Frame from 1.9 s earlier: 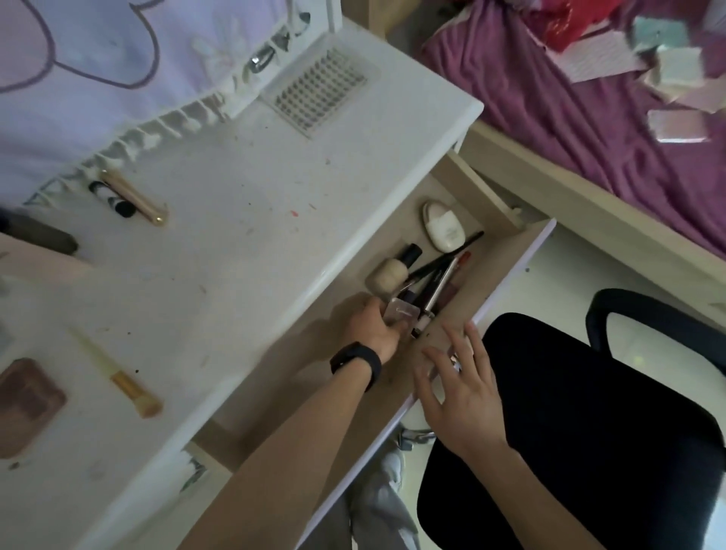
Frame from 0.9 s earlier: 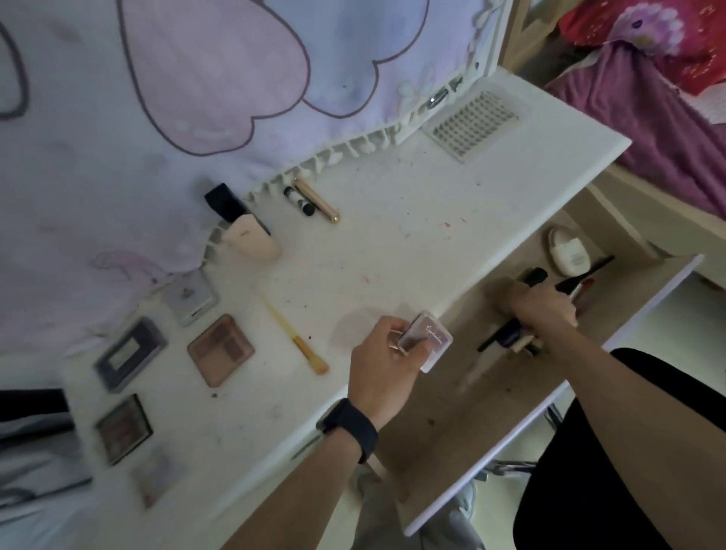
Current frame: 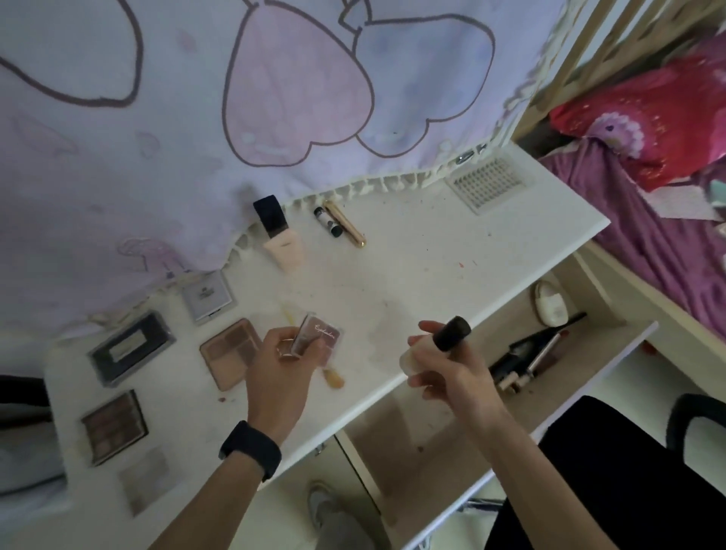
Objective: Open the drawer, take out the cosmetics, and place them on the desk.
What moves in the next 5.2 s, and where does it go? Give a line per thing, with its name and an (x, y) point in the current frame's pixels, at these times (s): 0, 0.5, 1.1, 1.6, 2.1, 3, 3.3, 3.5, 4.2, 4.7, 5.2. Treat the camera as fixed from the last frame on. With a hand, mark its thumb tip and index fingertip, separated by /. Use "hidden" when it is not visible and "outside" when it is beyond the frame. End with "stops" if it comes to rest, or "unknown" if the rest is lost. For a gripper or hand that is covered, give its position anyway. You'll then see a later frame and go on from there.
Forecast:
small clear pink eyeshadow palette: (316, 339) (230, 349) (239, 331) (288, 328) (250, 424) (184, 388) stops
beige foundation bottle with round black cap: (433, 346) (318, 310) (306, 275) stops
white oval bottle with shiny cap: (550, 304) (550, 304) (550, 304) (550, 304) (550, 304) (550, 304) (550, 304) (550, 304) (548, 300) (552, 303) (560, 358)
navy tube and thin black pencil: (507, 363) (507, 363) (507, 363) (507, 363) (507, 363) (507, 363) (507, 363) (507, 363) (499, 365) (487, 364) (472, 383)
left hand: (319, 341)/(306, 335) (234, 346)/(216, 342) (232, 335)/(221, 329) (276, 334)/(275, 325) (177, 411)/(156, 386) (169, 432)/(155, 390) (366, 413)/(374, 362) (476, 417)/(490, 377) (497, 374)/(488, 359) (473, 375)/(470, 350) (456, 384)/(456, 371)
right hand: (416, 351)/(420, 330) (298, 327)/(309, 303) (294, 293)/(306, 273) (309, 321)/(309, 319) (243, 420)/(245, 416) (221, 407)/(232, 392) (428, 449)/(425, 445) (514, 442)/(511, 431) (547, 313)/(566, 304) (539, 311)/(561, 321) (551, 368)/(544, 349)

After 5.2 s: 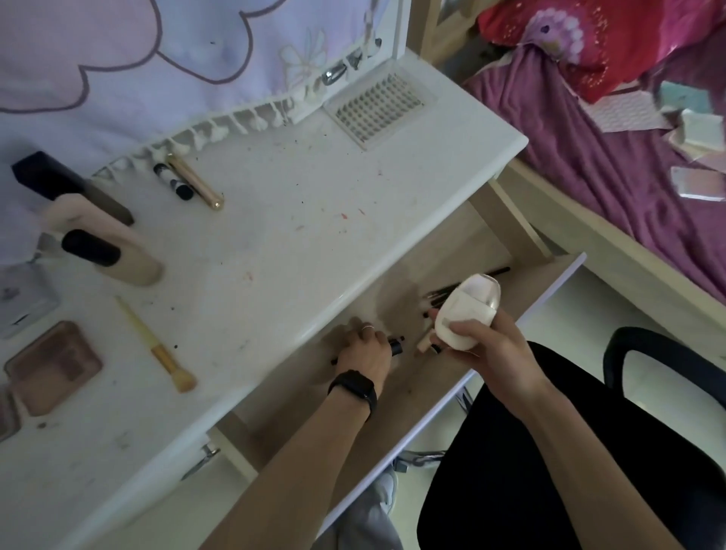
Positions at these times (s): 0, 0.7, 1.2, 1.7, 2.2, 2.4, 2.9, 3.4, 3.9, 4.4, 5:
white oval bottle with shiny cap: (467, 311) (334, 320) (159, 297) stops
navy tube and thin black pencil: (391, 347) (244, 354) (45, 359) (126, 354) (220, 241) (229, 178) (212, 166) (207, 170) stops
left hand: (366, 352)/(369, 337) (247, 368)/(240, 341) (48, 364)/(41, 349) (111, 369)/(130, 344) (191, 229)/(191, 217) (206, 161)/(205, 155) (110, 173)/(80, 119) (131, 185)/(107, 131) (437, 335)/(444, 311) (447, 331)/(432, 323) (439, 338)/(418, 332)
right hand: (450, 325)/(450, 303) (308, 330)/(320, 316) (150, 318)/(132, 286) (146, 356)/(153, 342) (218, 284)/(221, 261) (222, 223)/(226, 202) (224, 172)/(229, 168) (227, 179)/(242, 158) (476, 337)/(467, 340) (470, 286)/(463, 269) (463, 303)/(465, 298)

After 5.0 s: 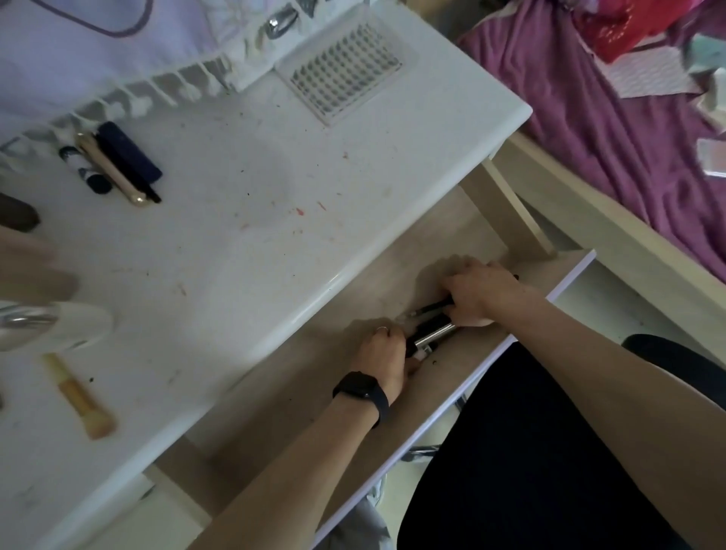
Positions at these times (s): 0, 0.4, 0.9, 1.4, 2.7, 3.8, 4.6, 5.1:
beige concealer tube with black cap: hidden hidden (365, 346) (299, 358) outside (172, 131) (178, 130) (178, 130)
pair of thin black makeup pencils: (437, 305) (434, 314) (429, 334) (385, 316) (145, 160) stops
red pencil and pink lip gloss: (464, 299) (464, 299) (464, 299) (464, 299) (464, 299) (464, 299) (464, 299) (442, 320)
left hand: (421, 348)/(398, 340) (415, 349)/(397, 338) (379, 350)/(369, 348) (304, 310)/(303, 308) outside (150, 186)/(154, 151) (398, 367)/(398, 368) (393, 351)/(395, 327)
right hand: (450, 307)/(453, 300) (450, 312)/(451, 312) (439, 335)/(432, 324) (390, 341)/(384, 352) (128, 128)/(112, 121) (200, 152)/(192, 131) (477, 351)/(464, 348) (449, 322)/(445, 303)

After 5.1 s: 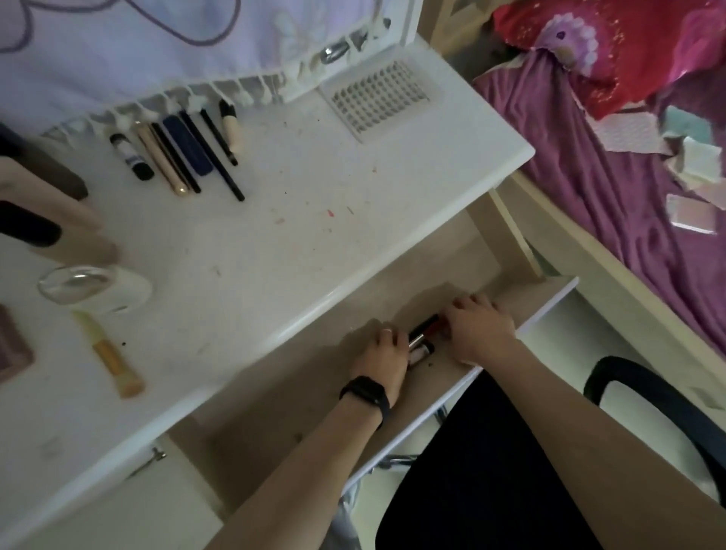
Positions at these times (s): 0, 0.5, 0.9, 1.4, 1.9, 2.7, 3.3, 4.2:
silver and black makeup pens: (420, 333) (393, 330) (411, 337) (274, 250) (162, 117) (262, 100) (263, 108) (263, 124)
red pencil and pink lip gloss: (439, 328) (439, 328) (454, 308) (399, 267) (264, 106) (248, 131) stops
left hand: (394, 351)/(396, 330) (377, 370)/(377, 342) (410, 365)/(407, 353) (301, 237)/(307, 249) (198, 132)/(195, 136) (284, 109)/(286, 122) (224, 150)/(227, 96) (398, 330)/(412, 309)
right hand: (447, 329)/(444, 312) (446, 325)/(440, 305) (448, 307)/(458, 316) (380, 246)/(368, 254) (223, 89)/(252, 118) (288, 140)/(278, 146) (288, 125)/(290, 133) (465, 366)/(462, 354)

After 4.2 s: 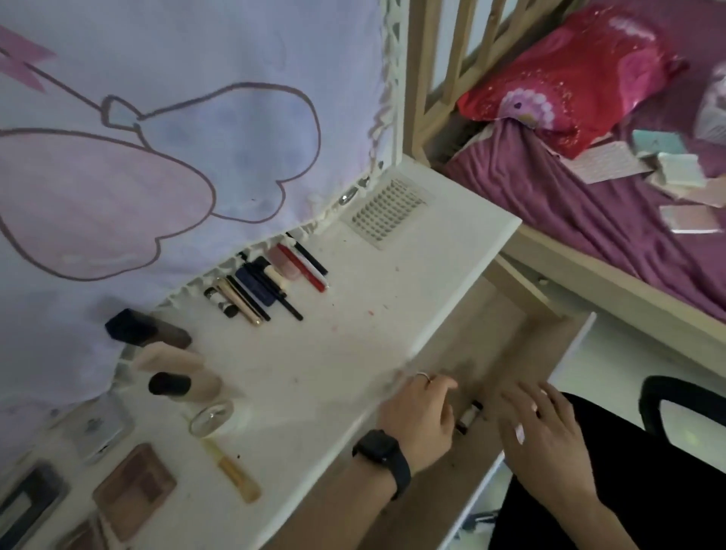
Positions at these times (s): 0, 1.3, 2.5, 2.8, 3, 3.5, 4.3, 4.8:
small white tube with black ends: (468, 417) (459, 414) (322, 257) (320, 256) (318, 254) (321, 260) stops
wooden drawer with lilac front: (459, 414) (459, 414) (459, 414) (459, 414) (459, 414) (459, 414) (447, 435) (417, 397)
left hand: (447, 399)/(454, 377) (463, 420)/(460, 419) (351, 349)/(328, 311) (352, 350)/(331, 310) (354, 350)/(334, 310) (356, 351)/(335, 312) (358, 389)/(343, 344) (384, 412)/(341, 341)
right hand: (513, 418)/(508, 407) (506, 429)/(500, 409) (324, 257)/(320, 252) (327, 257)/(317, 250) (329, 261)/(315, 249) (454, 371)/(450, 354) (501, 447)/(479, 443) (446, 407)/(454, 394)

